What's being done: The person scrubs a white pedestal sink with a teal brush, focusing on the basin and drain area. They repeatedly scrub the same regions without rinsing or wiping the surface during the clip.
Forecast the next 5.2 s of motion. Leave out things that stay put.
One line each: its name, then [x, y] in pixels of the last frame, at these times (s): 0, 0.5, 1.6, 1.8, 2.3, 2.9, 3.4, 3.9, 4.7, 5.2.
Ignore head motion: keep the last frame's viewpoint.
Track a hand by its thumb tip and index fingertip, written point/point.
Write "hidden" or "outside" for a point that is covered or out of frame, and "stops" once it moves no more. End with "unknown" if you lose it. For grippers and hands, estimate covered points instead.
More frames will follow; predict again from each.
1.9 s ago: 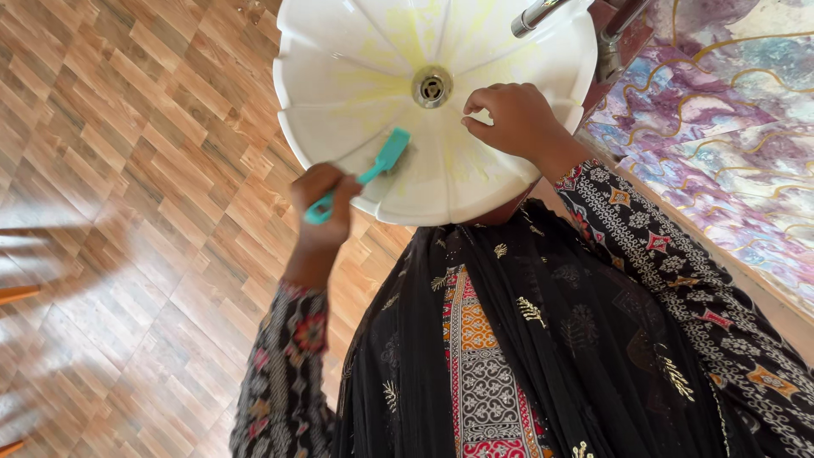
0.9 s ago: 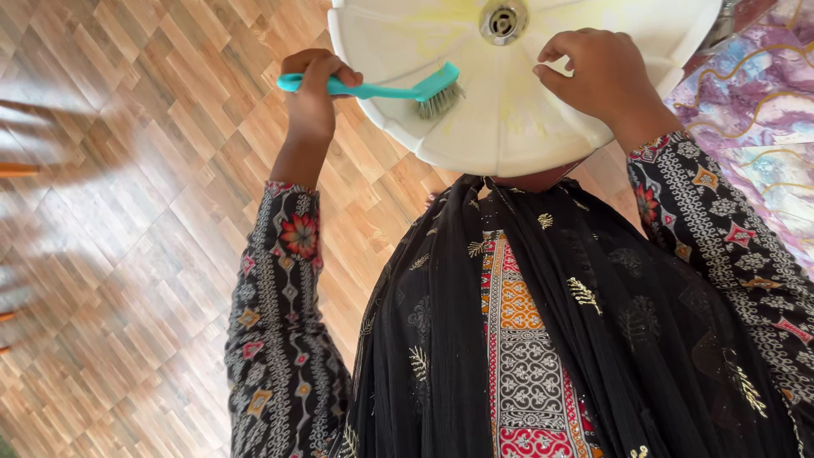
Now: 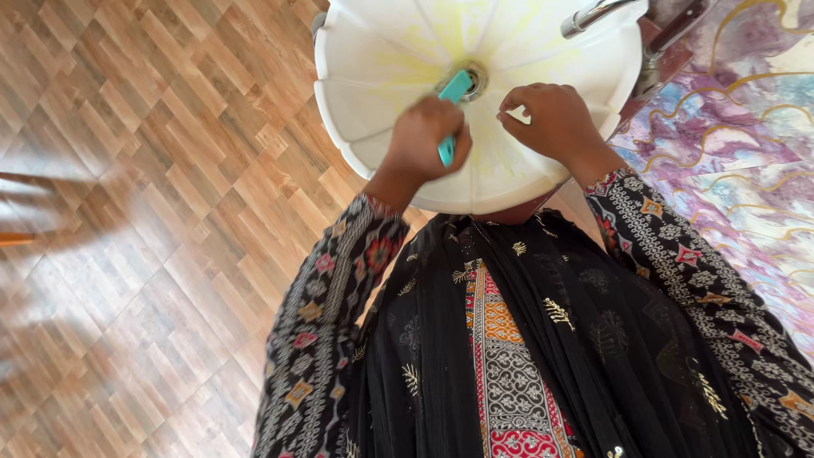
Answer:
teal scrub brush: [448, 112] [431, 112] [461, 142] [409, 142] [404, 108] [483, 98] [447, 86] [385, 71] [400, 74] [388, 66]
left hand: [460, 127]/[449, 132] [414, 110]/[416, 121] [488, 176]/[482, 172] [446, 173]/[441, 170] [468, 125]/[444, 131] [510, 124]/[493, 121] [480, 103]/[454, 107] [421, 90]/[409, 99] [432, 91]/[427, 97] [404, 82]/[402, 90]
right hand: [502, 117]/[506, 112] [505, 121]/[512, 117] [509, 132]/[514, 122] [510, 129]/[513, 120] [507, 130]/[507, 120] [515, 126]/[507, 116] [513, 121]/[512, 115] stops

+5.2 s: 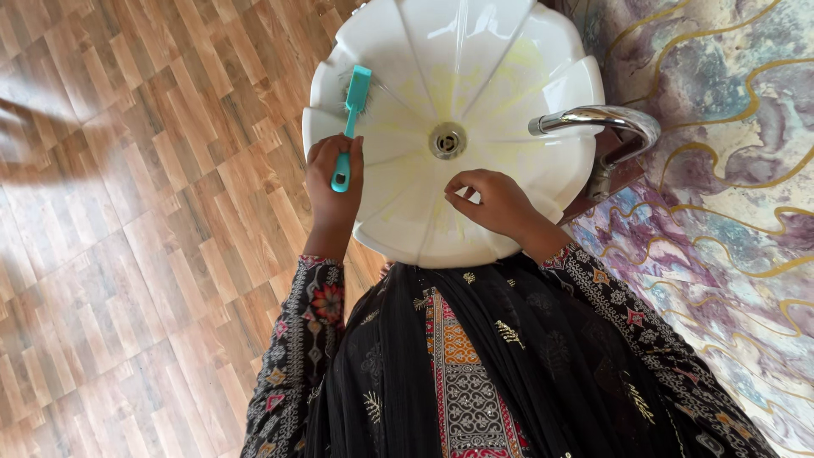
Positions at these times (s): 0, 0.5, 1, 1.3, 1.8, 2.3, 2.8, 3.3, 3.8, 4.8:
teal scrub brush: [351, 127] [386, 127] [402, 164] [367, 127] [385, 161] [369, 108] [397, 92] [417, 71] [418, 81] [457, 135]
left hand: [363, 144]/[359, 150] [388, 150]/[382, 148] [389, 179]/[384, 175] [364, 156]/[360, 152] [380, 192]/[373, 188] [374, 141]/[370, 140] [411, 125]/[398, 120] [446, 107]/[423, 90] [447, 120]/[427, 101] [473, 231]/[456, 154]
right hand: [450, 199]/[451, 194] [448, 204]/[449, 197] [449, 203]/[449, 197] [449, 204]/[450, 197] [449, 203]/[449, 197] [448, 206]/[449, 201] [444, 208]/[445, 203] [454, 207]/[451, 201] [461, 194]/[458, 187] [453, 183]/[451, 141]

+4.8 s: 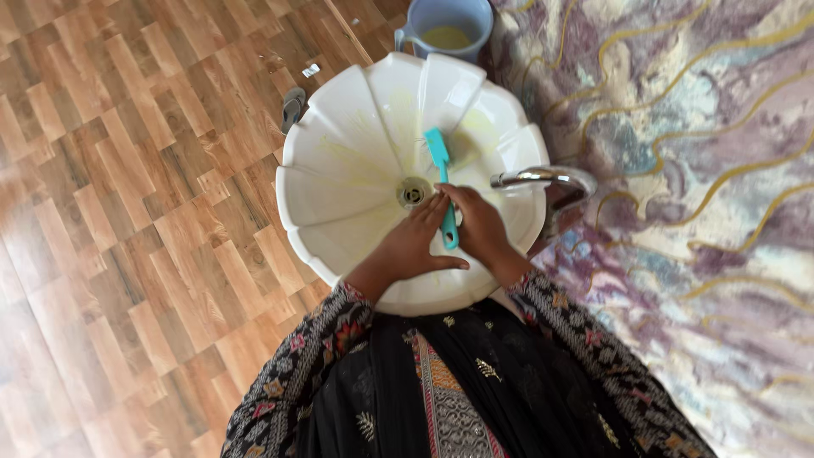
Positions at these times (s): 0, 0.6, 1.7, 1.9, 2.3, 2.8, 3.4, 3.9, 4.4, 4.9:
teal scrub brush: [444, 182] [442, 188] [472, 167] [449, 192] [461, 170] [445, 188] [458, 193] [451, 218] [502, 211] [443, 208]
left hand: [465, 269]/[444, 198] [374, 199]/[386, 178] [372, 192]/[386, 178] [372, 192]/[387, 179] [379, 195]/[395, 186] [376, 197]/[394, 188] [374, 193]/[394, 186] stops
right hand: [441, 225]/[438, 187] [453, 213]/[448, 197] [469, 215]/[467, 198] [463, 225]/[457, 206] [469, 215]/[463, 197] [457, 223]/[454, 207] [457, 231]/[460, 215] [455, 246]/[456, 232] [478, 249]/[480, 235] [442, 242]/[442, 227]

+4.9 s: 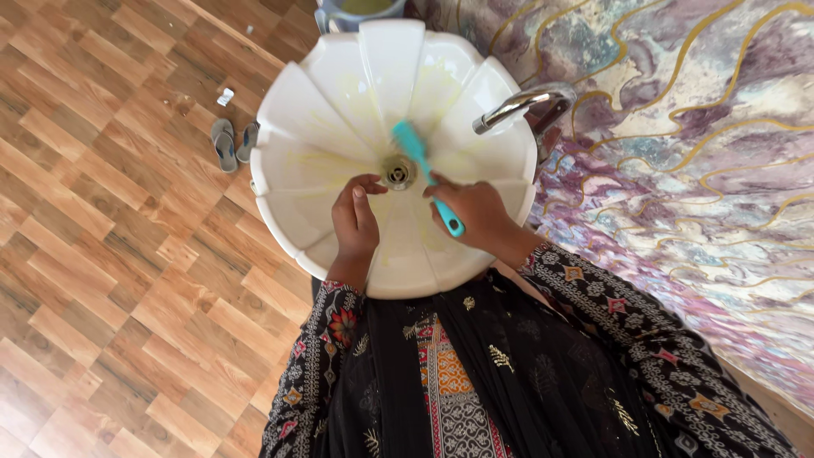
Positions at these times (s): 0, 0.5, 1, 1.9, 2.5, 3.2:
teal scrub brush: [429, 178] [454, 158] [439, 176] [473, 190] [434, 219] [424, 190]
left hand: [357, 184]/[374, 177] [358, 188]/[375, 181] [348, 189]/[371, 181] [344, 192]/[363, 179] [373, 198]/[391, 186] [327, 205]/[349, 191]
right hand: [440, 211]/[435, 197] [448, 208]/[441, 186] [458, 196]/[449, 186] [471, 231]/[471, 212] [434, 251]/[436, 236] [415, 222]/[421, 208]

